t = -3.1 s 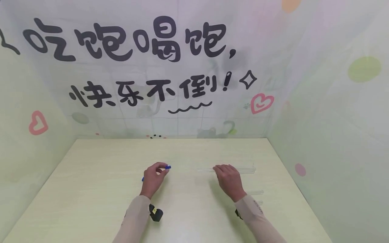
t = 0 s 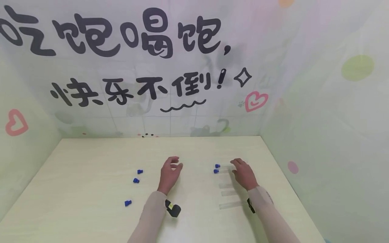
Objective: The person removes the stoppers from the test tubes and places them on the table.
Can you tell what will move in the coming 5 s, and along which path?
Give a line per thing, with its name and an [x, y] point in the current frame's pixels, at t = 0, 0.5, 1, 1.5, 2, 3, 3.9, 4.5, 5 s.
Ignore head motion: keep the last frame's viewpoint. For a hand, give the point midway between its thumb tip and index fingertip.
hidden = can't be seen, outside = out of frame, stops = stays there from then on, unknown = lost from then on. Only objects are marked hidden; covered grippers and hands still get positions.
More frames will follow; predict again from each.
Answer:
blue stopper: [216, 171] [216, 171] [216, 171] [215, 174] [210, 169] [185, 168] [182, 168] [180, 167] [178, 164]
clear test tube: [233, 171] [233, 171] [233, 171] [233, 173] [228, 168] [204, 168] [201, 169] [199, 167] [198, 163]
left hand: [175, 160] [188, 165] [195, 169] [194, 170] [182, 162] [176, 164] [177, 166] [176, 166] [173, 163]
right hand: [226, 167] [225, 169] [225, 172] [223, 173] [218, 170] [195, 168] [192, 169] [191, 164] [190, 162]

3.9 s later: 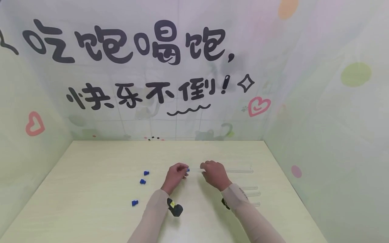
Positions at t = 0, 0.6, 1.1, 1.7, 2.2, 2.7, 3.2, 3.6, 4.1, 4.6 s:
blue stopper: [187, 169] [185, 169] [184, 165] [182, 168] [182, 167] [183, 167] [182, 166] [174, 164] [157, 166] [144, 168]
clear test tube: [206, 170] [204, 168] [203, 165] [202, 166] [202, 166] [204, 167] [205, 167] [211, 168] [222, 169] [235, 172]
left hand: [182, 168] [181, 167] [179, 165] [177, 167] [178, 165] [179, 166] [178, 166] [169, 164] [152, 166] [138, 167]
right hand: [197, 170] [196, 166] [195, 164] [194, 164] [195, 165] [195, 168] [195, 168] [201, 168] [213, 170] [225, 173]

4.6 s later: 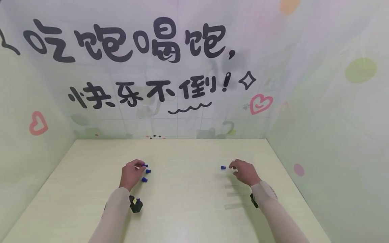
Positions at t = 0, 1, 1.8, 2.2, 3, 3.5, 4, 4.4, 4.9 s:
clear test tube: [237, 170] [240, 176] [241, 177] [242, 181] stops
left hand: [140, 165] [144, 165] [143, 164] [145, 155] [177, 157] [186, 165] [190, 168] stops
right hand: [226, 171] [233, 175] [233, 176] [232, 172] [235, 165] [237, 167] [235, 167] [235, 170] [232, 168]

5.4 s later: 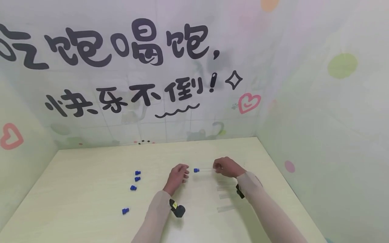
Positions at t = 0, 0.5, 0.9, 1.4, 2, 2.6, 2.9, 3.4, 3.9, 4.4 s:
blue stopper: [196, 170] [188, 171] [184, 171] [180, 168] [175, 168] [175, 166] [174, 167] [173, 168] [159, 164] [145, 162]
clear test tube: [215, 169] [206, 169] [203, 170] [200, 166] [195, 165] [194, 164] [194, 165] [194, 166] [202, 165] [223, 164]
left hand: [182, 167] [183, 169] [180, 170] [175, 168] [169, 166] [169, 165] [169, 166] [168, 168] [154, 163] [139, 162]
right hand: [210, 170] [202, 170] [197, 170] [194, 165] [191, 164] [191, 163] [190, 163] [189, 166] [200, 164] [214, 165]

